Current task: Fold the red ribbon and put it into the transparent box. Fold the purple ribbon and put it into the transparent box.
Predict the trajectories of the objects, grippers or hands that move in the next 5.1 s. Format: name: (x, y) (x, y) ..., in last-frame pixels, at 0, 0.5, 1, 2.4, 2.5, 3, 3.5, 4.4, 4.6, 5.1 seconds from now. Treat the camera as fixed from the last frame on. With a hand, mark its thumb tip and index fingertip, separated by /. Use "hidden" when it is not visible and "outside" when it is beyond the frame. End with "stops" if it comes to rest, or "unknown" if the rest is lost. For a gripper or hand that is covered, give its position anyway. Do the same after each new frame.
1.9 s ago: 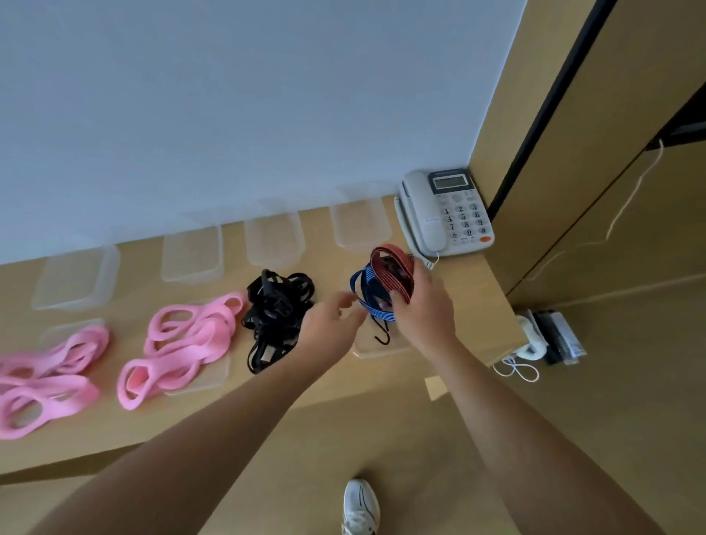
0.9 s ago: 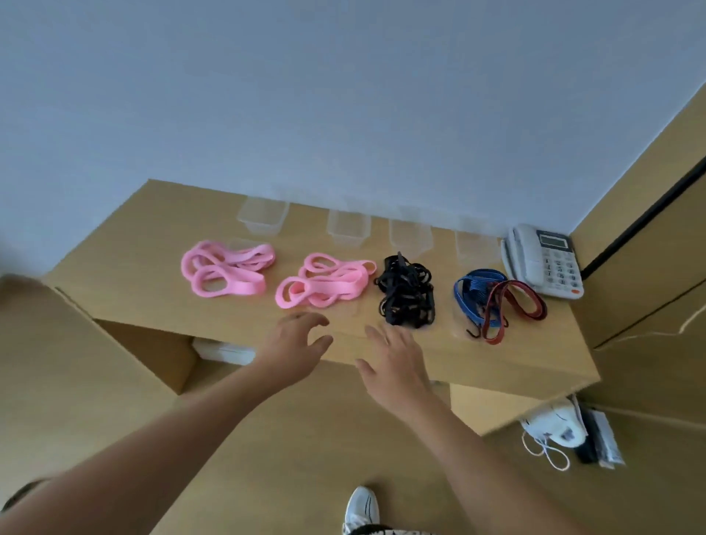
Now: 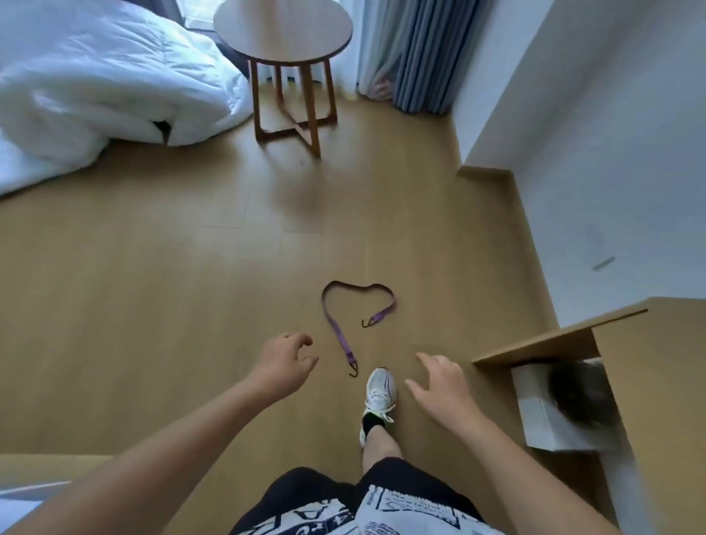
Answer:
purple strap with hooks: (347, 287) (347, 287) (340, 286) (349, 303) (346, 311) (413, 190) (507, 180) outside outside hidden
left hand: (314, 355)/(310, 343) (338, 317)/(330, 317) (327, 346)/(324, 345) (332, 329)/(337, 324) (338, 314)/(344, 307) (422, 166)/(431, 163) (575, 74)/(583, 87) outside outside unknown
right hand: (408, 377)/(419, 351) (397, 322)/(400, 317) (348, 356)/(354, 355) (347, 326)/(350, 325) (350, 307)/(353, 306) (433, 150)/(437, 153) (486, 152)/(494, 172) outside outside unknown

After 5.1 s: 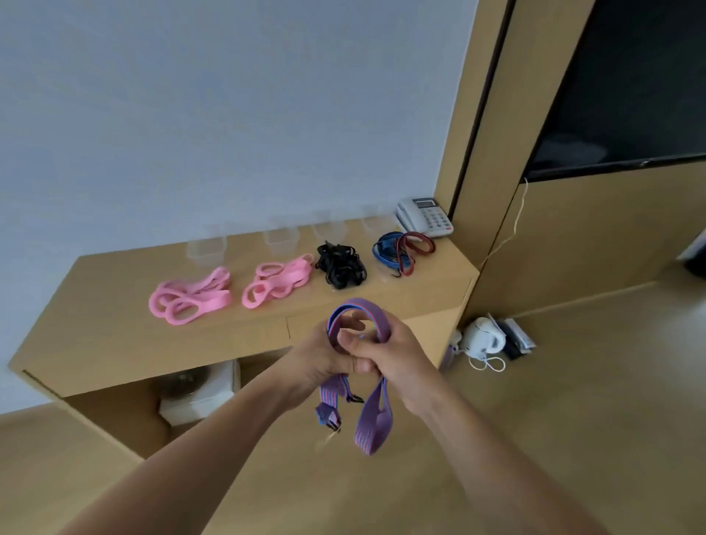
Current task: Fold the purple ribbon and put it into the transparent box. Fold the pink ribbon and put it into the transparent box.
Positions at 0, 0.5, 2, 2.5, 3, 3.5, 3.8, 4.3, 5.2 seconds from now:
purple strap with hooks: (362, 370) (392, 278) (392, 231) stops
pink band with ring ends: (197, 306) (197, 306) (197, 306) (197, 306) (197, 306) (197, 306) (185, 296) (144, 225) (80, 198)
left hand: (373, 373)/(374, 337) (405, 309)/(410, 291) (355, 240)/(351, 237) (292, 254)/(289, 250) (191, 296)/(188, 292) (159, 302)/(154, 300) (153, 304)/(161, 298) (113, 194)/(126, 202) (26, 115)/(64, 143)
right hand: (334, 337)/(345, 320) (375, 235)/(384, 243) (384, 252)/(395, 228) (329, 256)/(333, 241) (230, 298)/(234, 284) (195, 303)/(187, 291) (186, 296)/(194, 291) (130, 204)/(142, 213) (86, 144)/(51, 129)

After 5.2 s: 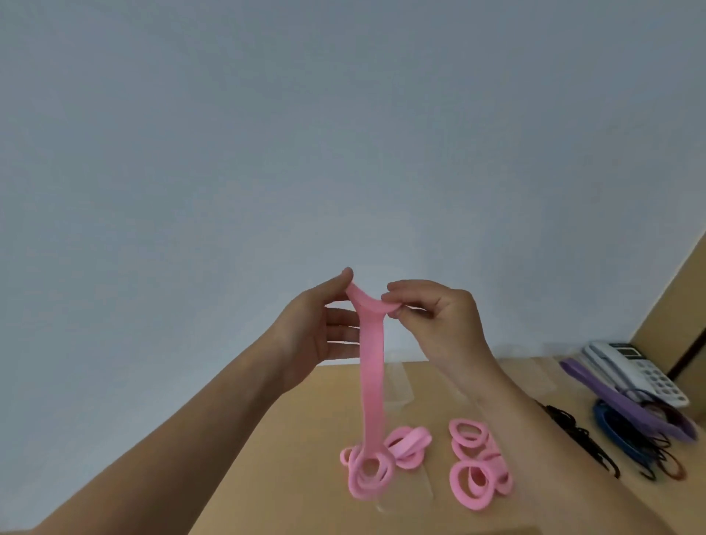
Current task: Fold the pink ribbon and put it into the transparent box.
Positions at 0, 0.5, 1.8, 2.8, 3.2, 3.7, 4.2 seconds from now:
pink band with ring ends: (372, 381) (365, 379) (456, 399) (473, 395) (471, 409) (454, 402) (461, 377)
left hand: (355, 277)/(370, 305) (372, 315)/(372, 302) (455, 349)/(452, 330) (477, 380)/(482, 368) (479, 376)/(464, 354) (463, 382)/(458, 348) (469, 366)/(474, 366)
right hand: (398, 310)/(382, 297) (387, 323)/(387, 296) (467, 342)/(462, 335) (493, 368)/(502, 354) (493, 380)/(489, 369) (485, 368)/(483, 338) (474, 365)/(482, 355)

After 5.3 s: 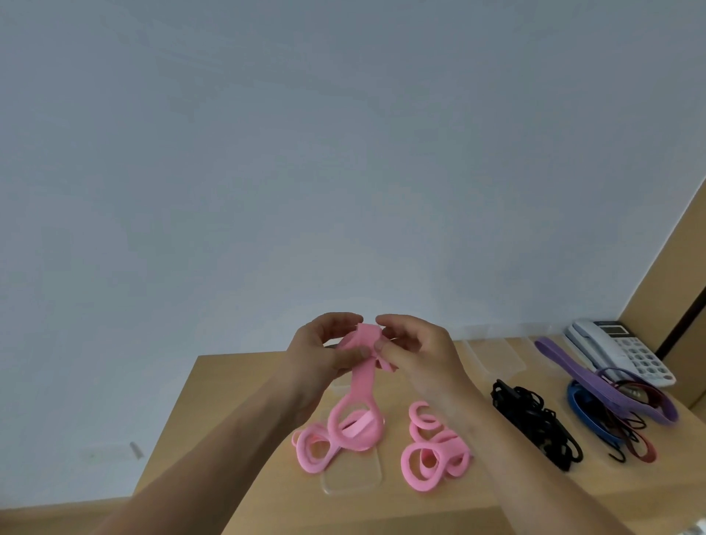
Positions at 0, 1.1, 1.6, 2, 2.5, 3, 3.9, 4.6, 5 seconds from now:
pink band with ring ends: (363, 364) (371, 375) (369, 373) (371, 367) (367, 380) (368, 385) (374, 375) (372, 357) (360, 357)
left hand: (368, 353)/(361, 325) (366, 348)/(377, 345) (371, 376)/(364, 332) (379, 352)/(384, 366) (366, 351)/(393, 370) (362, 383)/(366, 355) (375, 371)/(383, 371) (361, 368)/(365, 346) (357, 378)/(358, 342)
right hand: (374, 340)/(374, 321) (394, 354)/(379, 339) (378, 358)/(378, 333) (380, 364)/(380, 330) (387, 375)/(367, 357) (377, 376)/(371, 357) (387, 378)/(381, 366) (365, 373)/(371, 333) (357, 365)/(363, 351)

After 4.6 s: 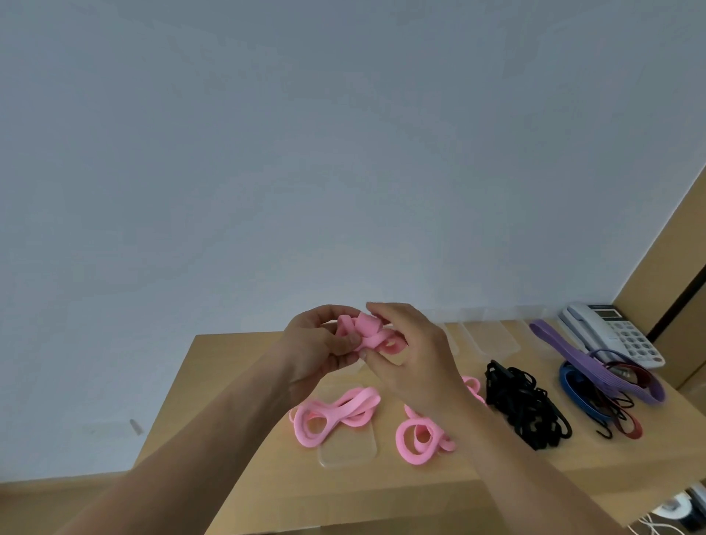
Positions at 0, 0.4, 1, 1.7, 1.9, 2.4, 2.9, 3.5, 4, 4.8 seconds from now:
pink band with ring ends: (370, 333) (357, 333) (368, 351) (373, 354) (372, 351) (358, 354) (336, 371) (321, 358) (340, 326) (338, 332)
left hand: (358, 345)/(362, 323) (354, 354)/(356, 319) (362, 355)/(365, 330) (357, 361)/(361, 346) (356, 363)/(359, 345) (345, 350)/(350, 343) (333, 354)/(337, 362) (315, 342)/(321, 359) (329, 325)/(331, 334) (327, 346)/(321, 342)
right hand: (362, 349)/(369, 310) (355, 341)/(360, 327) (377, 354)/(366, 349) (381, 348)/(374, 347) (383, 340)/(378, 347) (367, 353)/(361, 333) (330, 354)/(346, 346) (323, 378)/(328, 335) (349, 332)/(342, 317) (345, 334)/(344, 325)

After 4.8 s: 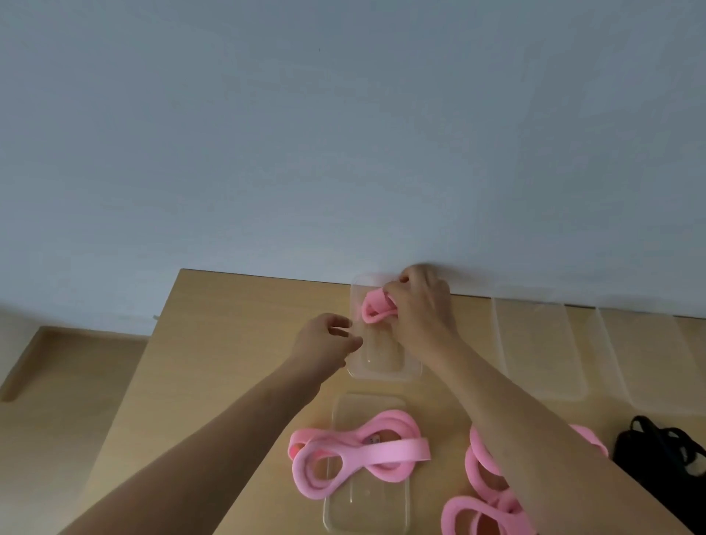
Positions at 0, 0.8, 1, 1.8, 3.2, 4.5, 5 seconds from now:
pink band with ring ends: (360, 456) (360, 456) (344, 458) outside outside outside outside
left hand: (357, 339)/(351, 325) (311, 382)/(310, 369) (303, 404)/(302, 392) outside outside outside outside
right hand: (391, 312)/(391, 295) (368, 421)/(374, 415) (362, 459)/(358, 433) outside outside outside outside

